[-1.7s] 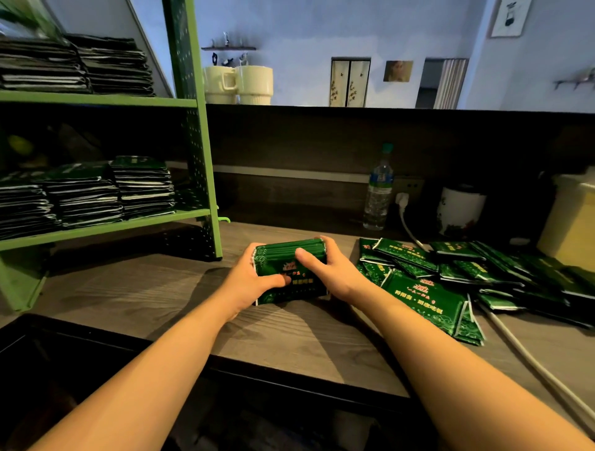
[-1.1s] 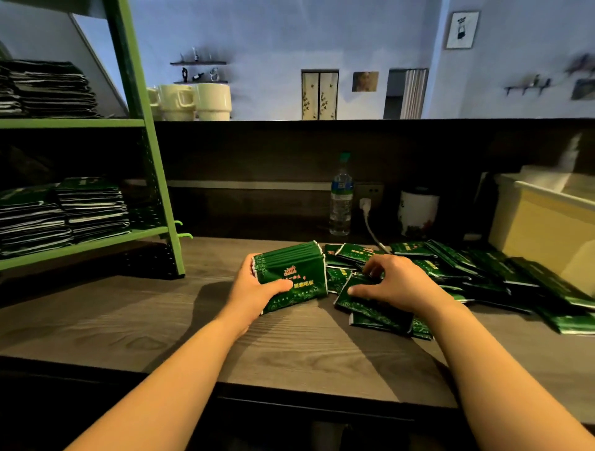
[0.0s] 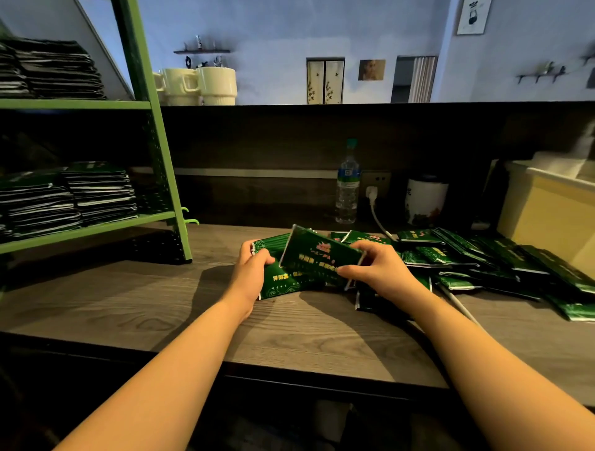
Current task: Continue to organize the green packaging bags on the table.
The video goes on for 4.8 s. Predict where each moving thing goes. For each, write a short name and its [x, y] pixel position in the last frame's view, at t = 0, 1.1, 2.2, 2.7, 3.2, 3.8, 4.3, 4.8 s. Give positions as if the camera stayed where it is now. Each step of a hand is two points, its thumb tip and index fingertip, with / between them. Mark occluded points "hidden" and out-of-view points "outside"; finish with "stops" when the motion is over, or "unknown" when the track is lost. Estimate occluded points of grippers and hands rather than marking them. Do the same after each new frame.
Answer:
thick stack of green packets: [281, 269] [285, 257] [283, 256] [282, 257] [302, 269] [292, 260] [289, 256] [292, 253]
green packet: [367, 239] [359, 239] [356, 251] [314, 271] hidden hidden hidden hidden
green packet: hidden hidden hidden hidden [382, 257] [366, 252] [362, 246] [315, 264]
left hand: [271, 260]/[271, 250] [283, 266]/[264, 244] [281, 267]/[261, 244] [283, 251]/[272, 245] [295, 290]/[289, 254] [291, 277]/[271, 246] [288, 272]/[264, 246] [306, 271]/[273, 245]
right hand: [338, 270]/[337, 258] [354, 235]/[369, 230] [359, 255]/[372, 237] [328, 263]/[325, 251] [313, 282]/[329, 229] [350, 256]/[366, 253] [375, 240]/[382, 222] [329, 261]/[334, 244]

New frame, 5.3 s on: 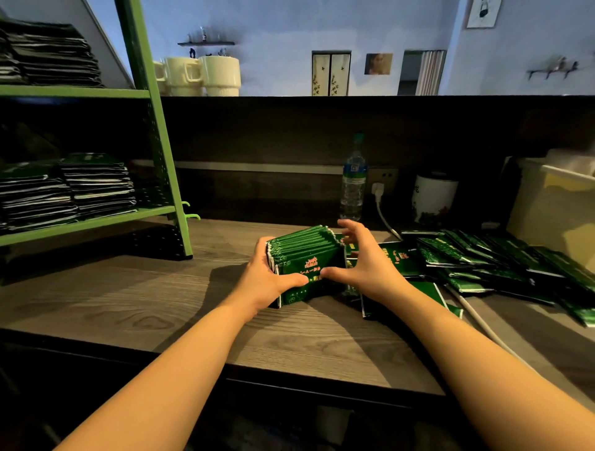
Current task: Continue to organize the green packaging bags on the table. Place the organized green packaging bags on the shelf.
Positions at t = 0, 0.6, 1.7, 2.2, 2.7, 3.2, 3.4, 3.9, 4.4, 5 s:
thick stack of green packets: [306, 263] [295, 256] [301, 262] [317, 189] [340, 105] outside outside outside outside outside
left hand: [302, 283]/[284, 247] [293, 246]/[269, 223] [287, 223]/[301, 223] [297, 147]/[312, 172] [319, 69]/[328, 128] outside/[236, 25] outside outside outside outside
right hand: [320, 273]/[336, 224] [308, 276]/[318, 247] [293, 269]/[307, 237] [309, 190]/[319, 186] [331, 96]/[332, 131] outside/[247, 23] outside outside outside outside

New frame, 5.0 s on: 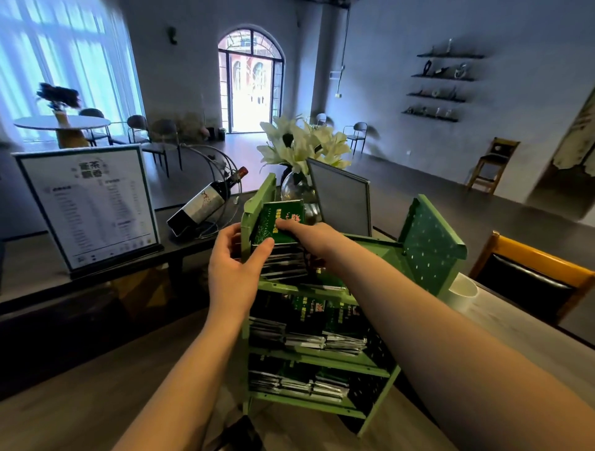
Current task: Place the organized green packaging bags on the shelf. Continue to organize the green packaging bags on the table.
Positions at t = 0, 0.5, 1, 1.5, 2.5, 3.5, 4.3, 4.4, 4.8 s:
thick stack of green packets: [280, 237] [274, 232] [280, 235] [307, 250] hidden hidden hidden hidden hidden
left hand: [270, 239]/[249, 225] [267, 231]/[248, 220] [268, 249]/[240, 235] [373, 370]/[361, 346] outside outside outside outside outside
right hand: [271, 219]/[289, 240] [275, 211]/[287, 227] [293, 220]/[312, 216] [407, 379]/[407, 338] outside outside outside outside outside

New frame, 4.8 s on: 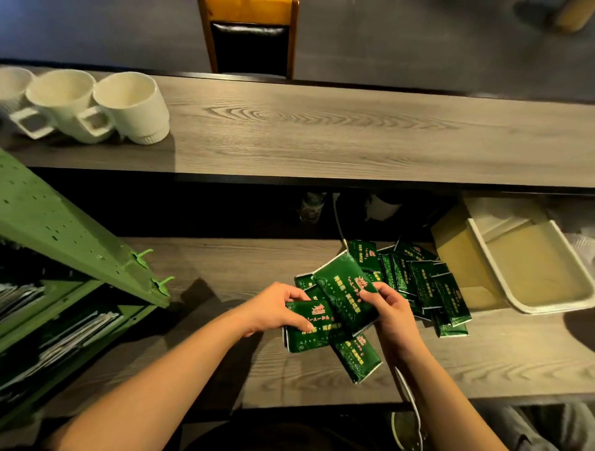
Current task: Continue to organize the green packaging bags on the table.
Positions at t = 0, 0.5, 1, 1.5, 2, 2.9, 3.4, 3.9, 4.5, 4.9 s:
small stack of green packets: [310, 322] [296, 278] [321, 304] [313, 297] [317, 305] [333, 317] [293, 305] [277, 304] [292, 302] [302, 304]
green packet: [348, 290] [333, 299] hidden hidden hidden hidden hidden hidden hidden hidden
green packet: [357, 355] [357, 355] [353, 352] [350, 351] [357, 350] [338, 314] hidden hidden hidden hidden
green packet: [322, 309] [322, 309] [322, 309] [322, 309] hidden hidden [325, 298] [317, 314] [336, 302] [302, 302]
left hand: [312, 331]/[314, 311] [303, 277]/[306, 277] [324, 298]/[323, 288] [317, 285]/[313, 286] [325, 292]/[314, 292] [333, 297]/[335, 295] [300, 289]/[273, 287] [285, 285]/[263, 286] [297, 283]/[275, 284] [307, 298]/[305, 293]
right hand: [359, 295]/[359, 294] [341, 308]/[341, 307] [329, 310]/[337, 317] [355, 351]/[369, 332] [368, 364]/[369, 346] [336, 322]/[347, 297] [334, 318]/[339, 309] [334, 321]/[342, 308] [340, 318]/[340, 315] [306, 316]/[318, 323]

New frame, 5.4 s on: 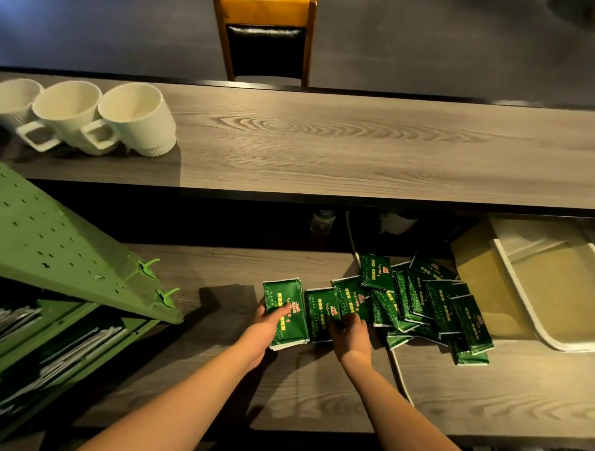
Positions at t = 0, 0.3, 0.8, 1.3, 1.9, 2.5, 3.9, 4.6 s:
small stack of green packets: [286, 312] [280, 313] [291, 315] [310, 327] [301, 315] [293, 314] [357, 326] [387, 324]
green packet: [323, 313] [321, 312] [341, 316] [309, 331] hidden hidden hidden hidden
green packet: [353, 298] [353, 298] [353, 298] [353, 298] [350, 299] [344, 312] hidden hidden
green packet: [472, 324] [472, 324] [472, 324] [472, 324] [472, 324] [472, 324] [472, 324] [458, 309]
left hand: [290, 300]/[265, 301] [287, 297]/[257, 300] [278, 291]/[280, 311] [316, 308]/[310, 310] [308, 298]/[281, 298] [301, 293]/[270, 301] [370, 310]/[361, 313] [406, 304]/[363, 308]
right hand: [328, 324]/[341, 321] [318, 329]/[343, 321] [347, 327]/[350, 323] [318, 334]/[328, 326] [343, 316]/[357, 302] [338, 319]/[352, 314] [424, 313]/[433, 308] [443, 320]/[454, 303]

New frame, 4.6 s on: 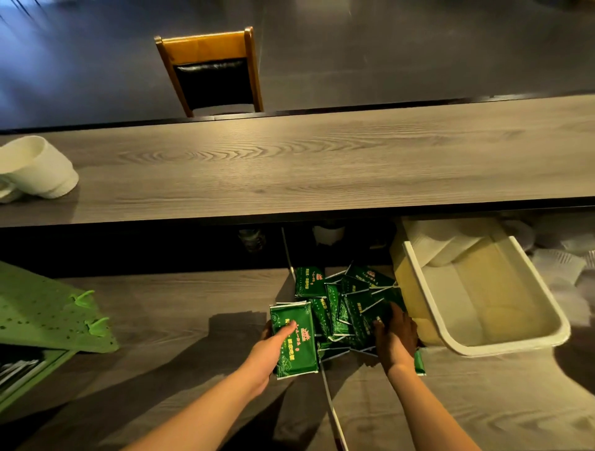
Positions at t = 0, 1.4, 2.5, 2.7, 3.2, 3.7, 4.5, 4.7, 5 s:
small stack of green packets: [295, 338] [265, 339] [282, 329] [279, 330] [271, 333] [282, 337] [272, 342] [278, 340] [288, 337]
green packet: hidden [360, 325] [359, 320] [316, 321] hidden hidden hidden hidden hidden
green packet: hidden [328, 326] [328, 326] [328, 326] [328, 326] [368, 366] [302, 331] [283, 336] hidden
left hand: [298, 317]/[285, 323] [266, 326]/[277, 330] [281, 309]/[287, 319] [276, 307]/[286, 317] [272, 322]/[286, 331] [281, 319]/[286, 326] [276, 317]/[286, 324] [277, 321]/[283, 321] [287, 323]/[299, 331]
right hand: [376, 329]/[388, 311] [277, 312]/[284, 291] [367, 316]/[376, 310] [323, 313]/[321, 310] [305, 315]/[312, 305] [364, 366]/[381, 360] [304, 317]/[304, 310] [284, 321]/[298, 301] [326, 317]/[325, 307]

